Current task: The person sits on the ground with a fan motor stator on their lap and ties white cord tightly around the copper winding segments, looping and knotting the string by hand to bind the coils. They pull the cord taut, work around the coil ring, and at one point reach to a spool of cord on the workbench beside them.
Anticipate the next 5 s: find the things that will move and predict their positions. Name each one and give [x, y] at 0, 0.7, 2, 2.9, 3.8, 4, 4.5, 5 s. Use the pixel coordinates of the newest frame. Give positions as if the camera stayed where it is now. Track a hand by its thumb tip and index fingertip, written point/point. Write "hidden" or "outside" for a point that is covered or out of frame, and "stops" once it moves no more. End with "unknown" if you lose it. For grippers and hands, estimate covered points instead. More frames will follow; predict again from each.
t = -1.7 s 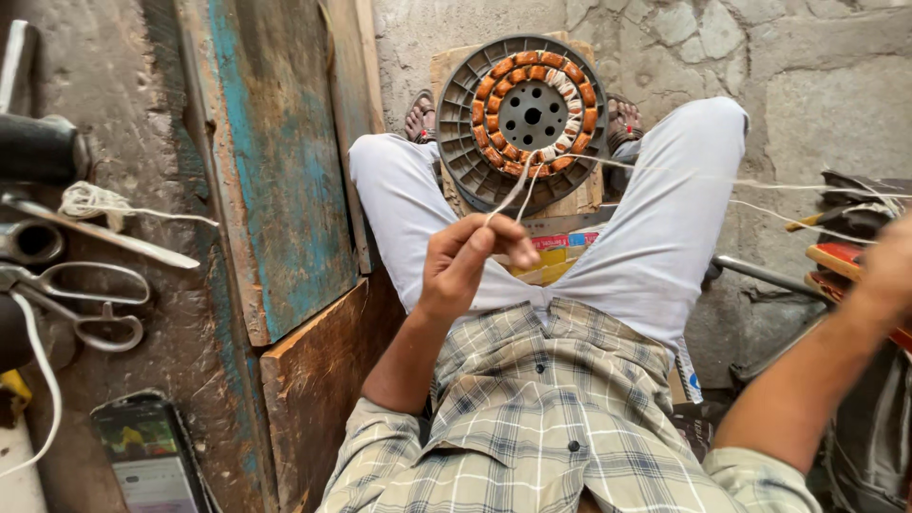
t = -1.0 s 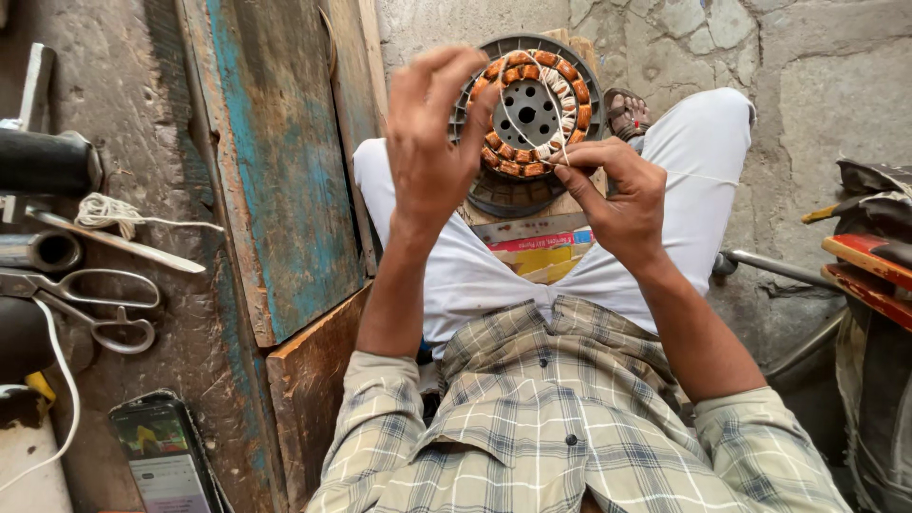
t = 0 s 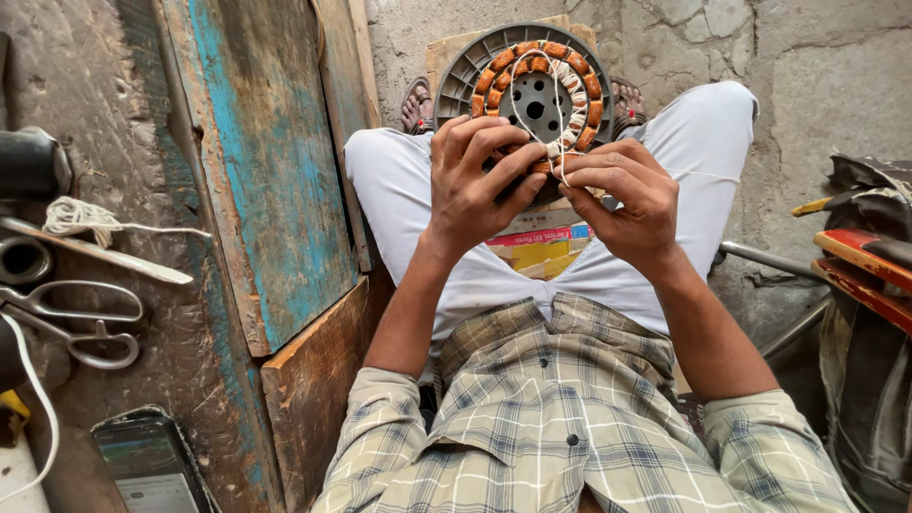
white binding cord: [559, 148] [560, 142] [542, 134] [534, 128] [663, 205] [642, 195] [589, 168] [578, 200]
right hand: [559, 185]/[569, 178] [568, 180]/[579, 176] [566, 122]/[574, 119] [538, 101]/[547, 103] [768, 243]/[776, 220] unknown

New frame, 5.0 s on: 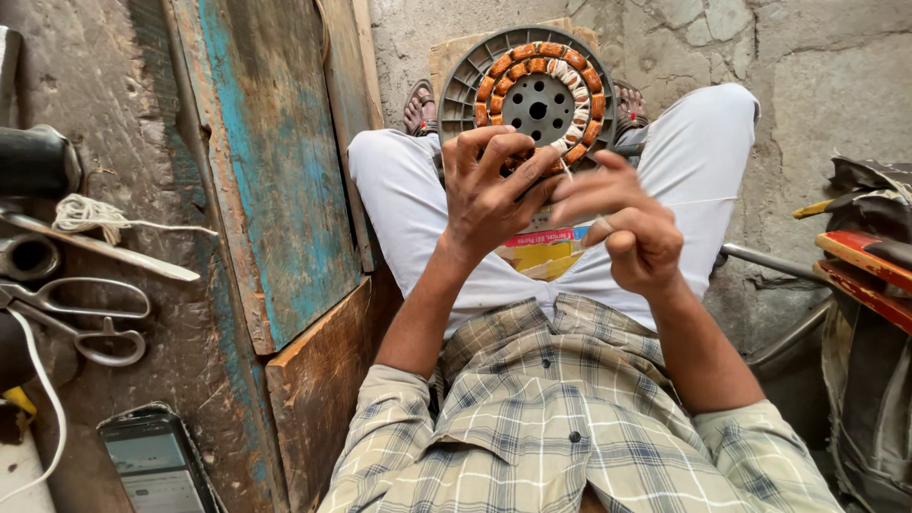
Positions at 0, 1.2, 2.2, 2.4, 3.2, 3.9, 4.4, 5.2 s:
white binding cord: [581, 200] [567, 187] [564, 191] [570, 205] [645, 255] [640, 194] [610, 240] [590, 248]
left hand: [562, 177]/[554, 149] [561, 175]/[551, 153] [561, 177]/[556, 149] [555, 181]/[549, 150] [586, 291]/[567, 278] [450, 221]/[463, 223] [588, 264]/[569, 216] [568, 267]/[539, 231]
right hand: [613, 243]/[589, 241] [593, 223]/[578, 252] [591, 240]/[571, 265] [564, 275]/[564, 280] [824, 208]/[822, 182] [884, 214]/[853, 176] [596, 327]/[576, 246] [619, 290]/[597, 228]

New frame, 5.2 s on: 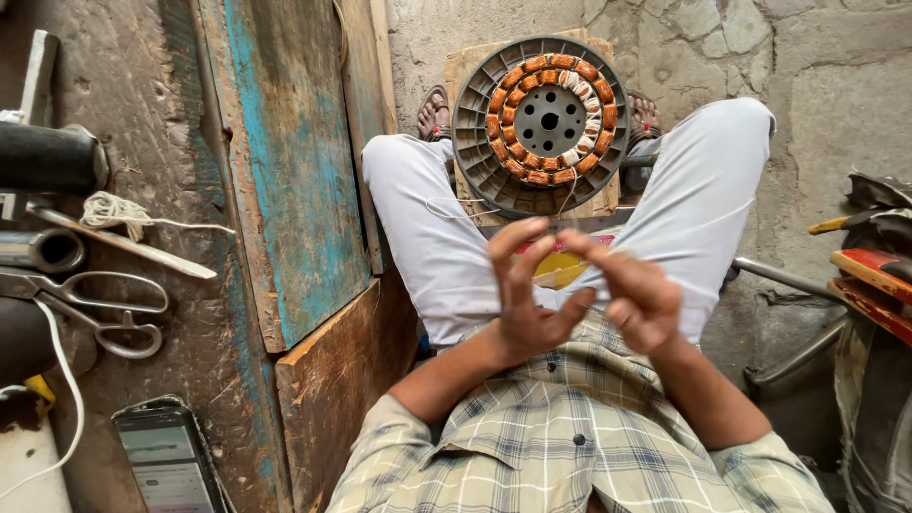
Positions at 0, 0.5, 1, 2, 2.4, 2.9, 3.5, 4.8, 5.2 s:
white binding cord: [598, 259] [646, 224] [616, 235] [605, 255] [622, 209] [632, 281] [576, 222] [578, 189] [578, 189]
left hand: [576, 278]/[548, 240] [533, 262]/[534, 267] [609, 271]/[602, 242] [581, 281]/[563, 226] [439, 232]/[461, 250] [551, 279]/[540, 255] [556, 242]/[555, 215] [568, 219]/[563, 216] [577, 225]/[568, 222]
right hand: [627, 302]/[607, 240] [900, 184]/[869, 164] [603, 324]/[588, 243] [632, 329]/[596, 249] outside [900, 183]/[911, 169] [599, 215]/[610, 201] [581, 112]/[584, 104] [571, 98]/[566, 87]

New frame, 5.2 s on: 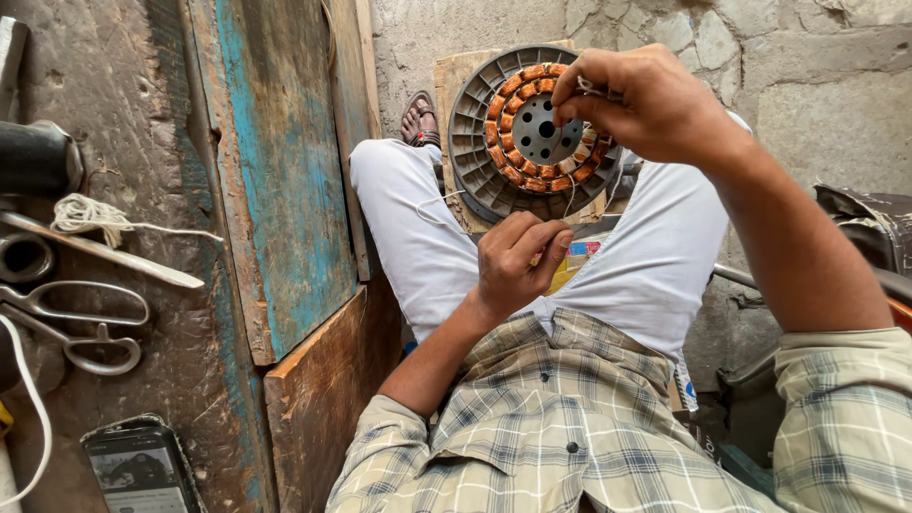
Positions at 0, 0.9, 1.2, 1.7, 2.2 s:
white binding cord: [573, 197] [572, 200] [572, 201] [569, 200] [574, 236]
left hand: [571, 232]/[562, 228] [574, 236]/[564, 234] [574, 227]/[558, 208] [563, 228]/[550, 225] [564, 302]/[560, 290]
right hand: [566, 106]/[562, 95] [570, 109]/[567, 101] [555, 128]/[549, 117] [571, 150]/[571, 98] [564, 317]/[564, 276]

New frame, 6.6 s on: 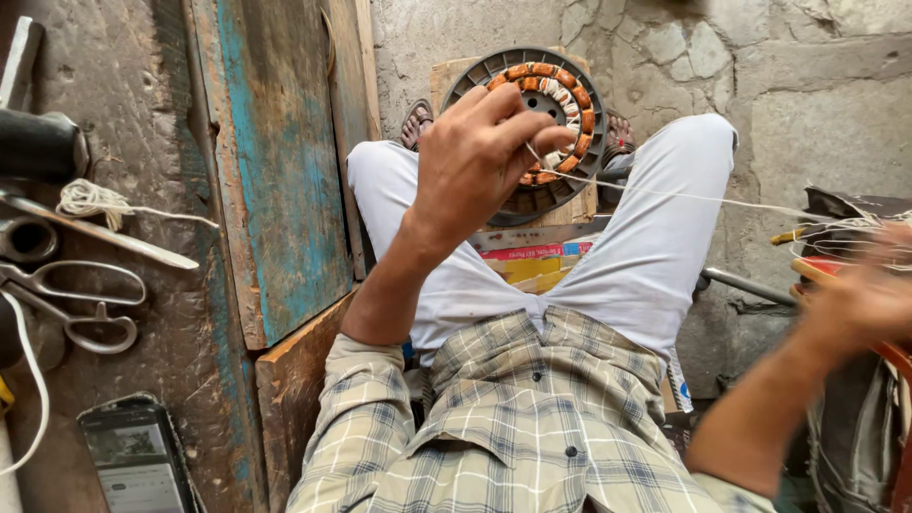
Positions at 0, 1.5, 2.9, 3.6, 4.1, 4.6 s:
white binding cord: [641, 191] [534, 217] [553, 282] [621, 293] [668, 266] [666, 240]
left hand: [569, 143]/[550, 130] [540, 158]/[540, 146] [537, 201]/[537, 157] [580, 305]/[567, 297] [612, 310]/[598, 246] [544, 263]/[541, 232]
right hand: [781, 220]/[814, 208] [524, 260]/[516, 253] [595, 388]/[596, 397] [699, 280]/[703, 278] [629, 333]/[638, 253] [910, 228]/[887, 194]

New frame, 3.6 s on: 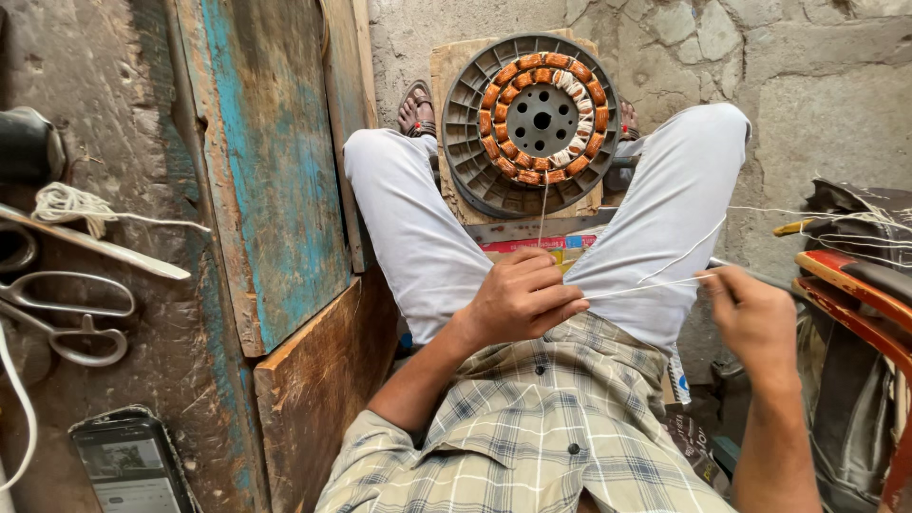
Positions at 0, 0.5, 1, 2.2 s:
white binding cord: [627, 291] [681, 272] [675, 237] [737, 221]
left hand: [587, 306]/[574, 298] [622, 315]/[609, 249] [547, 258]/[545, 225] [542, 245]/[557, 252]
right hand: [705, 277]/[709, 274] [639, 339]/[651, 258] outside/[910, 197] [623, 243]/[606, 197]

